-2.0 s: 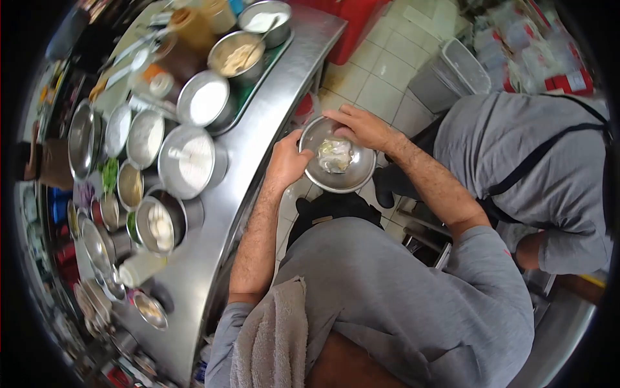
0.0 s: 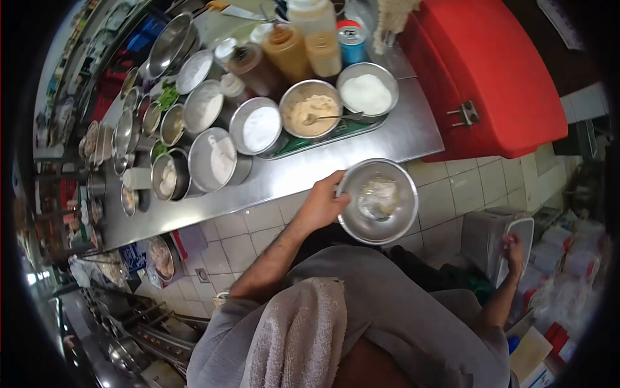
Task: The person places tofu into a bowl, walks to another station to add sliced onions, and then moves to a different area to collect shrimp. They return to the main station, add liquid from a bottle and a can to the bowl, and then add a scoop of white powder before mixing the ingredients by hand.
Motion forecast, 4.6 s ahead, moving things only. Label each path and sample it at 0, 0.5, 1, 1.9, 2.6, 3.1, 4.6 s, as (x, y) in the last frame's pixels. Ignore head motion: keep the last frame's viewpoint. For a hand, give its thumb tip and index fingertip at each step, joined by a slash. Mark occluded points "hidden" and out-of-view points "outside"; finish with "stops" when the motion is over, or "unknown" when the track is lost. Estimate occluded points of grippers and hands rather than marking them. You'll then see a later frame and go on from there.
steel mixing bowl: (377, 201) (215, 243) (217, 239) (264, 216) (245, 219) (190, 243) (168, 215)
blue can: (352, 44) (352, 44) (358, 39) (272, 211) (304, 101) (370, 38) hidden
pale raw seafood pieces: (379, 197) (218, 238) (216, 236) (262, 213) (244, 214) (191, 243) (167, 214)
left hand: (345, 192)/(349, 174) (199, 258)/(195, 245) (196, 256)/(193, 244) (232, 234)/(228, 218) (215, 238)/(208, 222) (187, 261)/(182, 257) (129, 218)/(128, 216)
right hand: (504, 239)/(505, 233) (375, 70)/(384, 51) (342, 53)/(346, 27) (292, 225)/(267, 193) (305, 114)/(319, 45) (355, 47)/(361, 21) (134, 195)/(135, 192)

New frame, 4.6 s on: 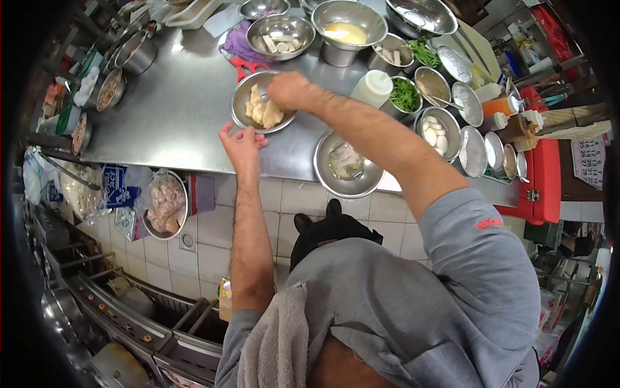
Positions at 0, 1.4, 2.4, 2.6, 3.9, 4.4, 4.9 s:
steel mixing bowl: (348, 163) (357, 159) (345, 158) (345, 159) (449, 86) (441, 89) (440, 88)
pale raw seafood pieces: (345, 160) (345, 166) (342, 164) (346, 153) (464, 70) (441, 61) (444, 68)
left hand: (250, 125)/(234, 122) (349, 134)/(342, 124) (296, 226)/(284, 217) (327, 176)/(324, 176) (438, 88)/(434, 91) (427, 92)/(425, 96) (422, 94)/(415, 96)
right hand: (278, 98)/(279, 96) (357, 175)/(345, 173) (348, 161)/(337, 159) (353, 156)/(343, 149) (468, 66)/(464, 64) (447, 61)/(442, 53) (444, 67)/(438, 65)

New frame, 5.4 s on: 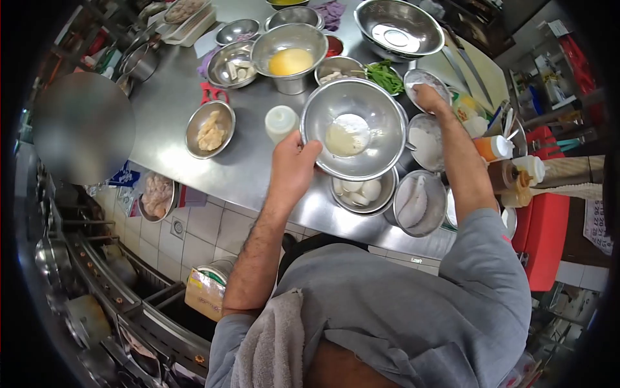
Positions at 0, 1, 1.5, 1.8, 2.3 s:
steel mixing bowl: (353, 129) (361, 132) (362, 131) (364, 136) (257, 199)
pale raw seafood pieces: (415, 91) (421, 90) (422, 91) (429, 58) (226, 176)
left hand: (317, 139)/(322, 138) (328, 141)/(331, 143) (330, 142)/(331, 146) (330, 145)/(332, 148) (234, 218)/(240, 211)
right hand: (416, 96)/(411, 87) (421, 94)/(416, 80) (421, 95)/(419, 78) (432, 72)/(421, 55) (231, 187)/(217, 177)

